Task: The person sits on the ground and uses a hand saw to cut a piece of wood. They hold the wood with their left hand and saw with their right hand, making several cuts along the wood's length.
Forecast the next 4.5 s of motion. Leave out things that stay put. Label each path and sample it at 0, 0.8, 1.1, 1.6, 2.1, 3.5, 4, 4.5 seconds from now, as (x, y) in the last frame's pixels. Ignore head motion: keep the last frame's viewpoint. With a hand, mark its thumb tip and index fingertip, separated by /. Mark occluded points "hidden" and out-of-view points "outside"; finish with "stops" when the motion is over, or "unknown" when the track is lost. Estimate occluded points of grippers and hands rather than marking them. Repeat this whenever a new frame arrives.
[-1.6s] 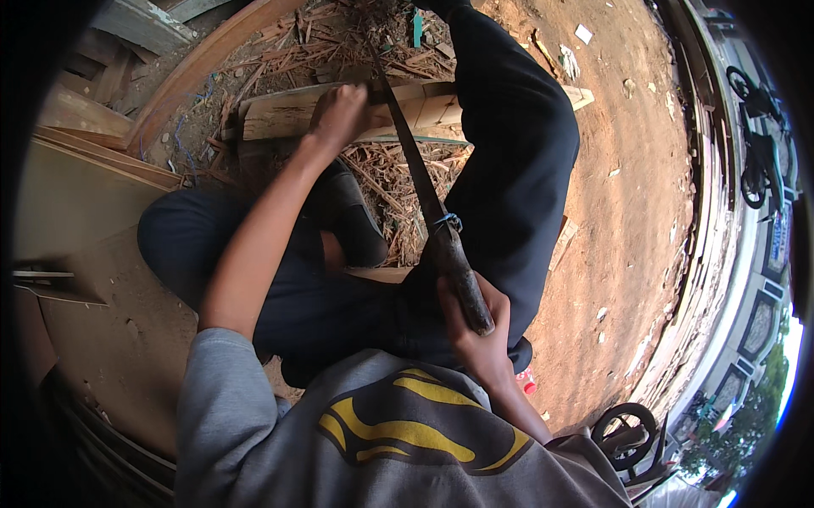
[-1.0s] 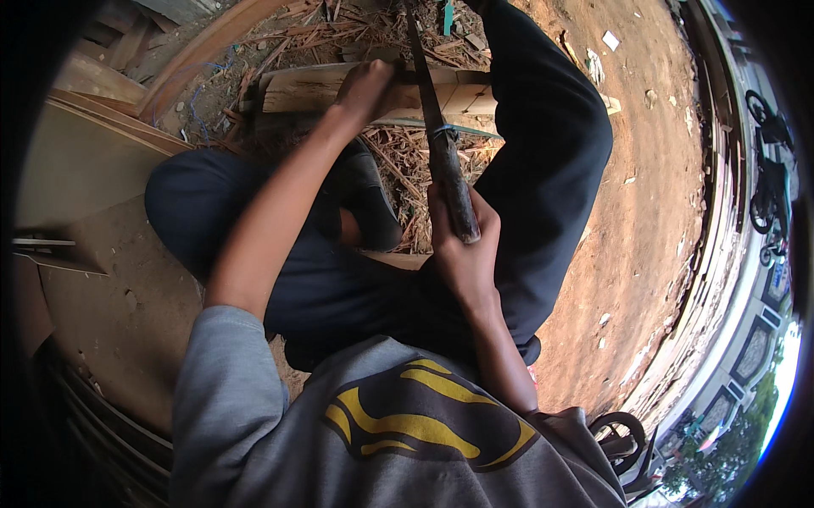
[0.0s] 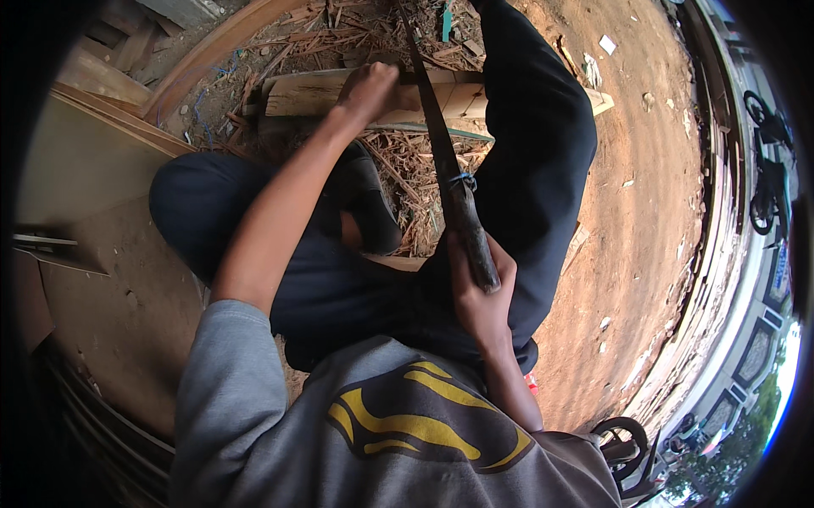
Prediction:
hand saw with dark handle: (445, 159) (443, 166) (450, 192) (440, 157) (443, 141) (437, 136) (448, 175) (436, 139)
left hand: (400, 71)/(388, 77) (411, 89)/(391, 84) (406, 92)/(388, 91) (409, 95)/(384, 85) (402, 104)/(390, 99) (390, 73)/(388, 78) (402, 66)/(395, 78) (395, 58)/(390, 73)
right hand: (452, 238)/(453, 251) (447, 244)/(450, 254) (453, 270)/(454, 280) (447, 240)/(449, 251) (447, 222)/(447, 230) (450, 224)/(453, 240) (458, 271)/(461, 281) (444, 227)/(447, 243)

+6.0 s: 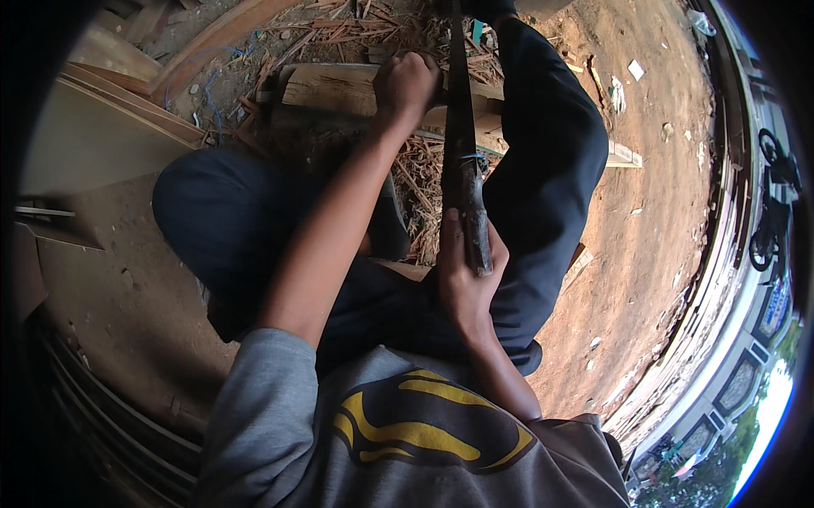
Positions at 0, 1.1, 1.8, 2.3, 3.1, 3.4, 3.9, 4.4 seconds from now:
hand saw with dark handle: (460, 137) (481, 177) (483, 185) (476, 163) (469, 174) (469, 136) (470, 175) (473, 196)
pale wooden plank with crosswise cuts: (473, 109) (454, 102) (469, 107) (478, 113) (473, 112) (476, 113) (473, 110) (470, 111)
left hand: (428, 56)/(419, 73) (422, 86)/(425, 107) (417, 88)/(419, 105) (410, 87)/(411, 105) (404, 83)/(406, 100) (410, 84)/(410, 101) (403, 79)/(405, 96) (397, 80)/(399, 99)
right hand: (447, 220)/(446, 234) (484, 278)/(484, 287) (492, 279)/(490, 292) (472, 252)/(470, 263) (469, 261)/(467, 272) (464, 221)/(459, 220) (468, 263)/(468, 268) (477, 287)/(476, 289)

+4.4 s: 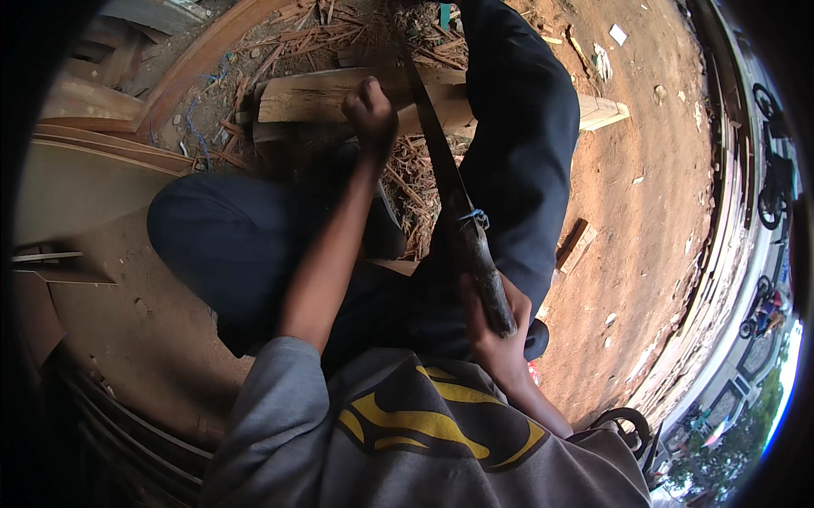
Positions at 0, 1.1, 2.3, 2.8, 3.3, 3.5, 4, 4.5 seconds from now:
hand saw with dark handle: (450, 188) (446, 198) (431, 117) (586, 150) (750, 290) (740, 287) (649, 237) (625, 223)
pale wooden plank with crosswise cuts: (445, 100) (446, 101) (452, 100) (453, 104) (468, 94) (468, 91) (459, 77) (464, 81)
left hand: (366, 81)/(373, 99) (368, 75)/(377, 91) (369, 75)/(379, 89) (362, 60)/(381, 82) (393, 17)/(395, 45) (385, 19)/(389, 44) (358, 38)/(362, 51) (365, 40)/(376, 54)
right hand: (464, 281)/(464, 282) (458, 281)/(458, 282) (440, 195)/(443, 215) (557, 253)/(545, 254) (678, 346)/(653, 361) (680, 332)/(659, 352) (642, 313)/(631, 330) (571, 284)/(574, 297)

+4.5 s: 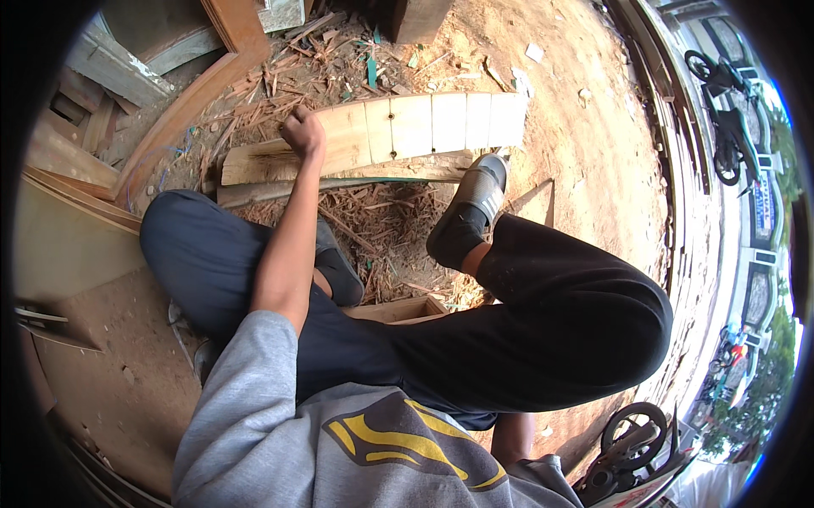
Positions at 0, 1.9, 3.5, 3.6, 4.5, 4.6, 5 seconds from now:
hand saw with dark handle: (539, 211) (522, 192) (522, 192) (522, 192) (522, 192) (517, 203) (502, 243)
pale wooden plank with crosswise cuts: (388, 130) (383, 128) (393, 162) (397, 160) (392, 155) stops
left hand: (299, 107)/(310, 119) (285, 111)/(301, 127) (352, 134)/(335, 127) (353, 136)/(334, 127) (386, 185)/(353, 125) (385, 197)/(360, 128) (363, 196)/(360, 131)
right hand: (528, 292)/(534, 304) (514, 199)/(518, 187) (533, 158)/(528, 169) (536, 178)/(535, 186) (464, 291)/(479, 277) (463, 288)/(477, 272) (465, 272)/(481, 259)

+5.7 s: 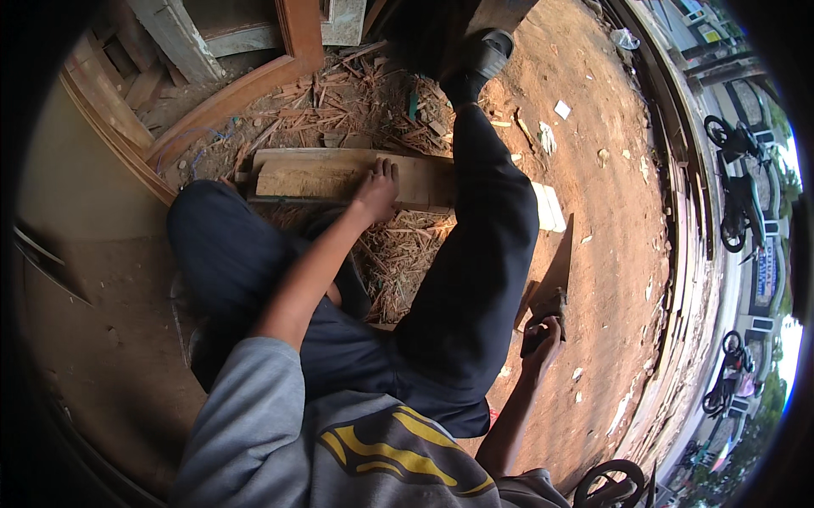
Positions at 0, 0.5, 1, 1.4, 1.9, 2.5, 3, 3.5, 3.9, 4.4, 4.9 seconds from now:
hand saw with dark handle: (553, 282) (470, 193) (411, 193) (405, 202) (409, 202) (405, 202) (403, 205) (407, 209) (411, 210) (401, 204) (402, 205)
left hand: (389, 206)/(390, 165) (395, 168)/(392, 156) (388, 158)/(384, 158) (400, 163)/(385, 153) (405, 171)/(383, 153) stops
right hand: (551, 316)/(546, 325) (497, 276)/(486, 288) (432, 280)/(435, 302) (424, 295)/(426, 314) (422, 282)/(421, 298) (409, 279)/(411, 297) (410, 283)/(413, 301) stops

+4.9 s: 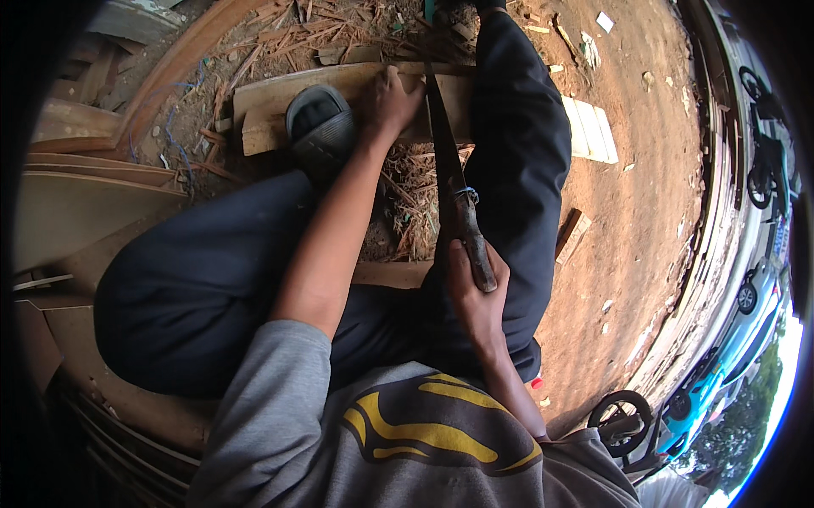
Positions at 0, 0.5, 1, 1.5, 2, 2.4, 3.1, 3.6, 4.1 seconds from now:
hand saw with dark handle: (450, 171) (562, 176) (637, 235) (624, 206) (625, 196) (474, 168) (460, 172) (450, 160) (453, 169)
pale wooden plank with crosswise cuts: (438, 110) (439, 108) (450, 100) (441, 93) (440, 97) (437, 97) (432, 105) stops
left hand: (425, 82)/(394, 65) (445, 134)/(448, 79) (444, 137)/(452, 72) (440, 129)/(450, 73) (448, 129)/(448, 76) (400, 80)/(372, 72) (413, 90)/(375, 72) stops
right hand: (456, 243)/(455, 260) (567, 280)/(547, 280) (620, 313)/(601, 334) (611, 298)/(598, 316) (612, 294)/(599, 314) (499, 259)/(497, 276) (483, 255)/(481, 274) (460, 238)/(459, 252) (463, 247)/(463, 259)

